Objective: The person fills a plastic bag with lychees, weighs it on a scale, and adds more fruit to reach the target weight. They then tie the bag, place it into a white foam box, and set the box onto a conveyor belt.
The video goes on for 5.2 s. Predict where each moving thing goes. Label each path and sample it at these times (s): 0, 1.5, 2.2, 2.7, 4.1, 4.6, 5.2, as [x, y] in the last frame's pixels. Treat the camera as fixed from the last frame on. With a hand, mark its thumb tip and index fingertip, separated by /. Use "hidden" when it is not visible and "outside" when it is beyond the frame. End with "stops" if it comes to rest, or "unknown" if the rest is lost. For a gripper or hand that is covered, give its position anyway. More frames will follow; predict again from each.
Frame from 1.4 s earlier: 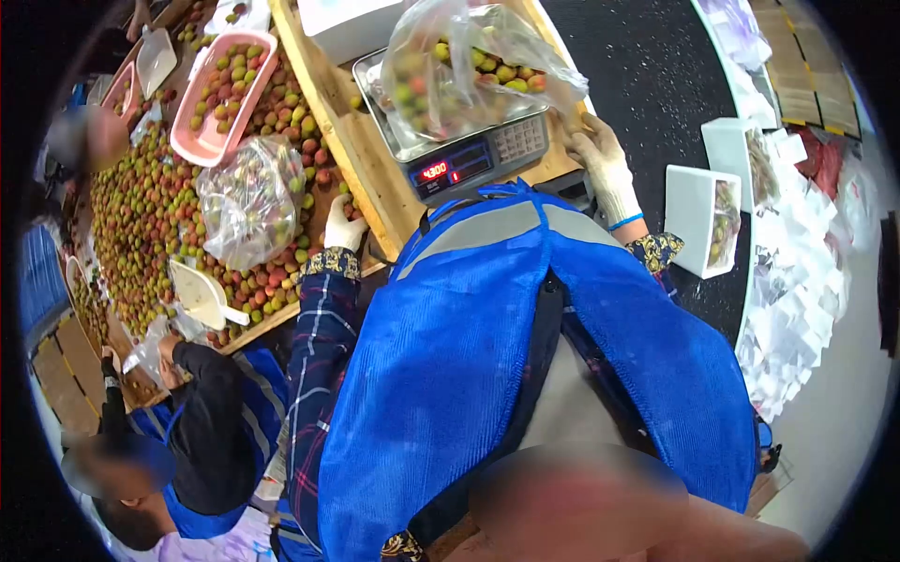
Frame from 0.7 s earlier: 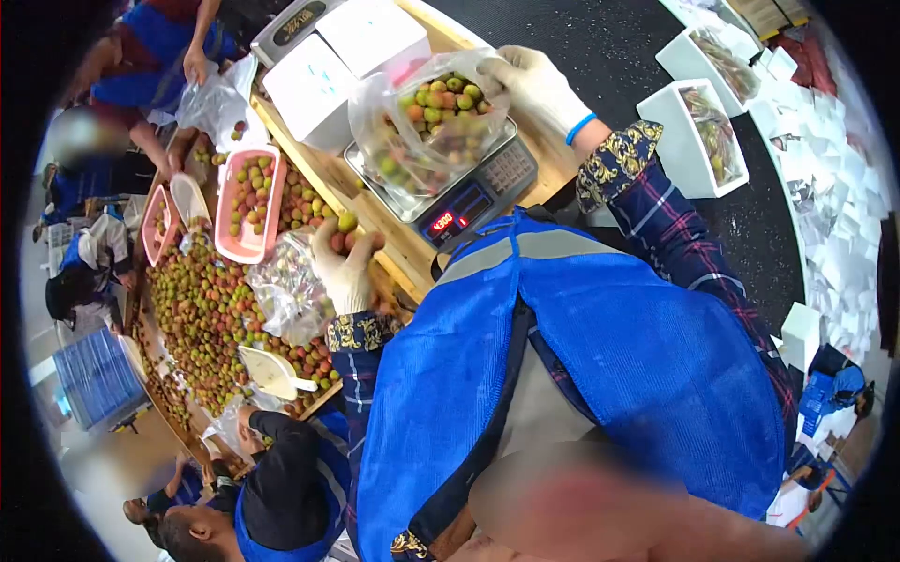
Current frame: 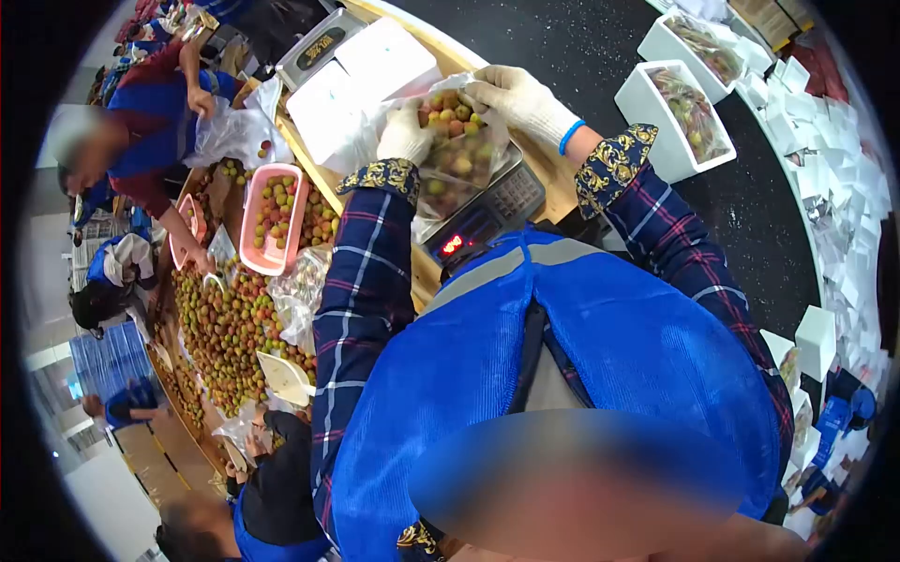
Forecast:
clear plastic bag of lychees: [453, 143] [429, 159] [429, 159] [429, 159] [450, 182] [455, 262] [490, 232]
single red lychee: hidden [440, 143] [420, 158] hidden hidden hidden hidden
left hand: [438, 124]/[420, 101] [436, 120]/[442, 120] [406, 150]/[421, 138] [352, 216]/[343, 204] [362, 159]/[363, 157] [425, 206]/[420, 204] [436, 219]/[424, 195]
right hand: [466, 88]/[467, 93] [549, 176]/[566, 139] [554, 191]/[567, 160] [567, 191]/[582, 164] [469, 111]/[463, 93] [440, 209]/[402, 174] [437, 207]/[441, 210]

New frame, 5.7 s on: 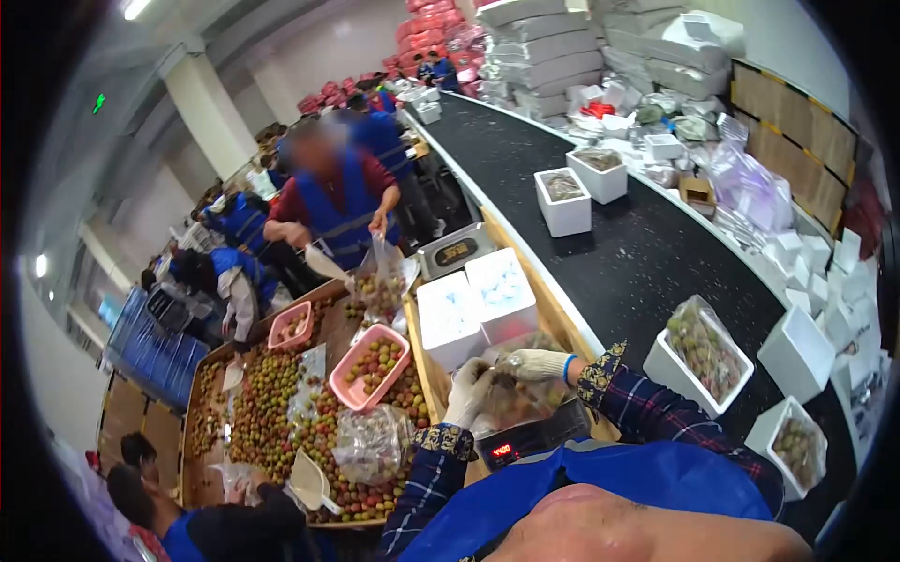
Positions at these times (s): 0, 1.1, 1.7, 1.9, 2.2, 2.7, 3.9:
clear plastic bag of lychees: [520, 386] [498, 364] [476, 374] [498, 380] [519, 376] [549, 392] [574, 459]
left hand: [492, 369]/[491, 367] [501, 369]/[509, 365] [496, 370]/[503, 353] [491, 364]/[494, 359] [481, 351]/[484, 354] [522, 391]/[518, 375] [564, 444]/[561, 436]
right hand: [501, 369]/[496, 374] [507, 371]/[495, 363] [500, 373]/[488, 362] [517, 372]/[508, 358] [529, 383]/[528, 373] [517, 384]/[520, 378] [825, 476]/[828, 476]

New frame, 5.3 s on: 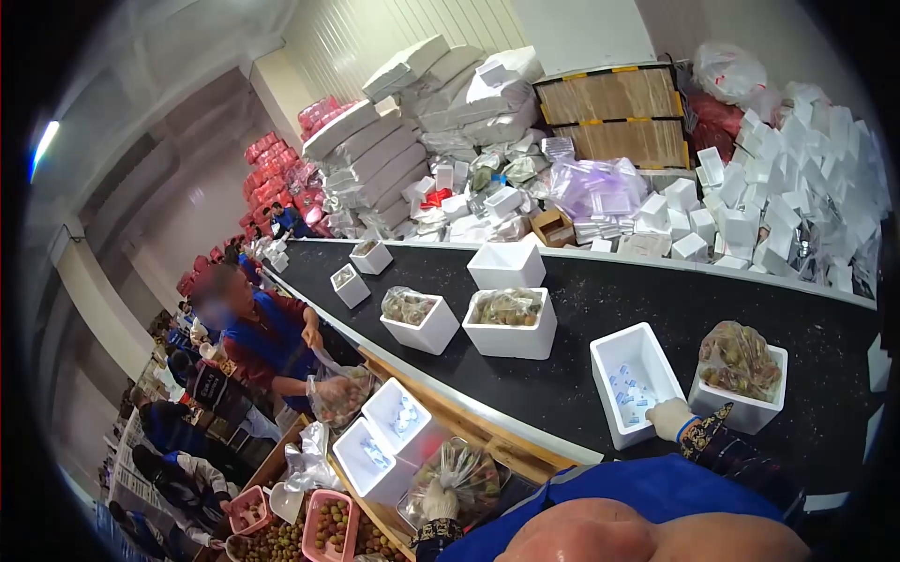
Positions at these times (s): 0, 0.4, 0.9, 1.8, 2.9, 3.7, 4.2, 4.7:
clear plastic bag of lychees: [457, 481] [472, 487] [486, 486] [492, 487] [762, 328] [758, 373] [732, 406] [672, 455]
white foam box: [637, 382] [636, 388] [628, 385] [726, 296] [765, 371] [740, 389] [724, 407] [682, 391]
left hand: [447, 486]/[444, 480] [465, 496]/[458, 486] [466, 500]/[458, 483] [470, 501]/[456, 481] [712, 348]/[709, 337] [626, 514]/[617, 508] outside outside
right hand: [659, 423]/[656, 420] [658, 425]/[655, 423] [648, 425]/[645, 425] [754, 330]/[743, 317] [760, 362]/[765, 336] [735, 421]/[737, 411] [726, 419]/[725, 398] [630, 552]/[628, 526]

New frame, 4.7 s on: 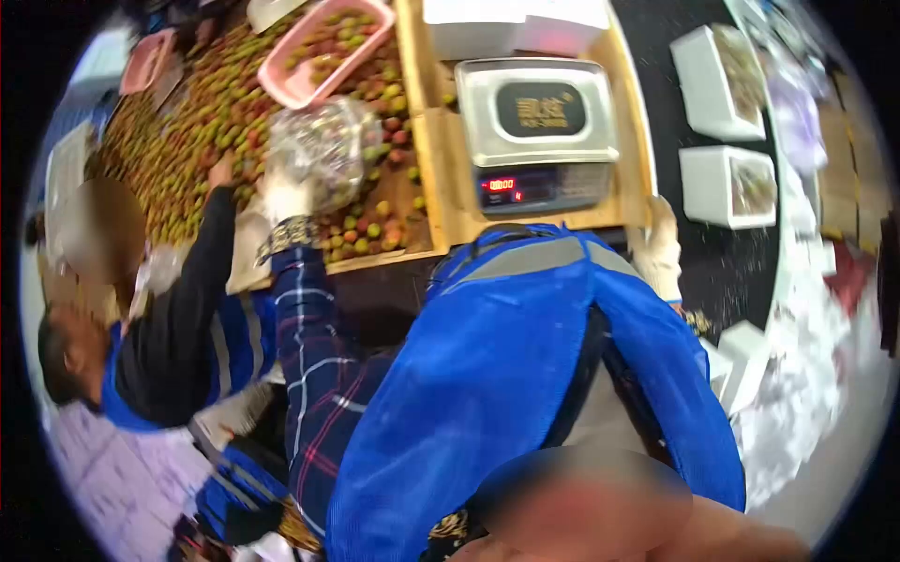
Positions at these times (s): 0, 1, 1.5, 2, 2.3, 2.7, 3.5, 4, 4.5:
clear plastic bag of lychees: [752, 187] [747, 142] [814, 175] [859, 222] [856, 195] [743, 152] [573, 143] [546, 128] [599, 120]
white foam box: [727, 187] [727, 187] [774, 157] [734, 154] [739, 149] [746, 143] stops
left hand: [316, 172]/[291, 153] [381, 221]/[355, 204] [736, 164]/[729, 118] [731, 158]/[714, 163] [728, 148]/[721, 169] [627, 96]/[646, 117] [409, 234]/[395, 224] [398, 259]/[381, 250] [438, 236]/[420, 225]
right hand: [631, 226]/[651, 198] [740, 104]/[740, 104] [820, 164]/[814, 155] [841, 204]/[834, 188] [877, 232]/[872, 224] [804, 132]/[789, 114] [595, 132]/[605, 86] [578, 122]/[582, 70] [584, 97]/[574, 77]

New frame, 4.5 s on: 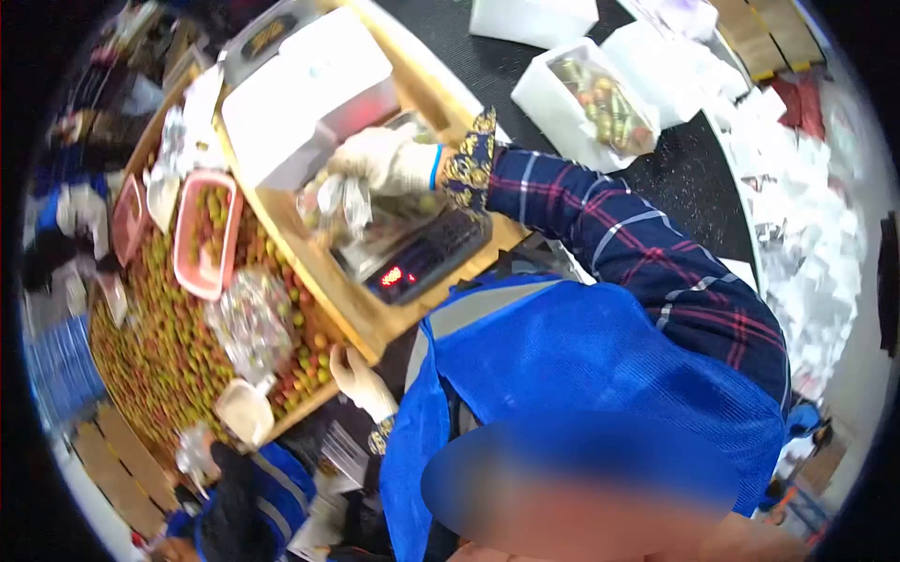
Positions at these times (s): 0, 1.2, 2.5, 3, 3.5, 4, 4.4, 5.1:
clear plastic bag of lychees: [368, 204] [763, 165] [671, 125] [603, 93] [595, 65] stops
clear plastic bag of lychees: [253, 323] [253, 323] [253, 323] [253, 323] [284, 261] [282, 274] [382, 245] [478, 219]
white foam box: [658, 70] [673, 102] [657, 127] [586, 101] [582, 76] stops
left hand: [347, 347]/[334, 343] [639, 146]/[637, 145] [606, 186]/[595, 177] [390, 255]/[377, 253] [267, 295]/[254, 291] [238, 275]/[237, 265] [292, 227]/[296, 216] [476, 173]/[474, 173]
right hand: [357, 183]/[340, 173] [749, 230]/[739, 223] [630, 131]/[635, 120] [600, 113]/[604, 96] [557, 208]/[565, 179] [538, 234]/[540, 212] [554, 241]/[558, 217] [477, 179]/[476, 161]

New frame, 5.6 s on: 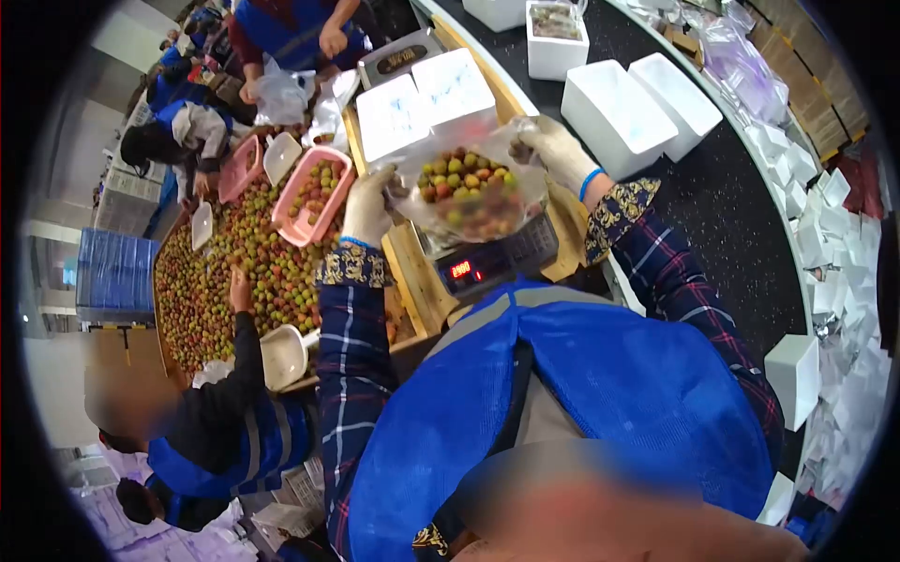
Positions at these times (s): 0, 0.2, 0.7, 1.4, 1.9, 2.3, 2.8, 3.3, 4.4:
handful of lychees: hidden hidden hidden [369, 278] [380, 292] [384, 288] [357, 259] [460, 138] hidden
left hand: [389, 164]/[394, 168] [387, 166]/[393, 169] [384, 179]/[391, 176] [381, 286]/[364, 278] [396, 315]/[390, 296] [397, 313]/[394, 301] [370, 254]/[360, 248] [462, 142]/[465, 130] [367, 251]/[346, 247]
right hand: [518, 125]/[511, 127] [519, 130]/[515, 126] [520, 141]/[517, 131] [586, 186]/[601, 179] [577, 220]/[596, 207] [578, 232]/[596, 220] [579, 232]/[596, 219] [580, 235]/[595, 222] [584, 244]/[600, 234]

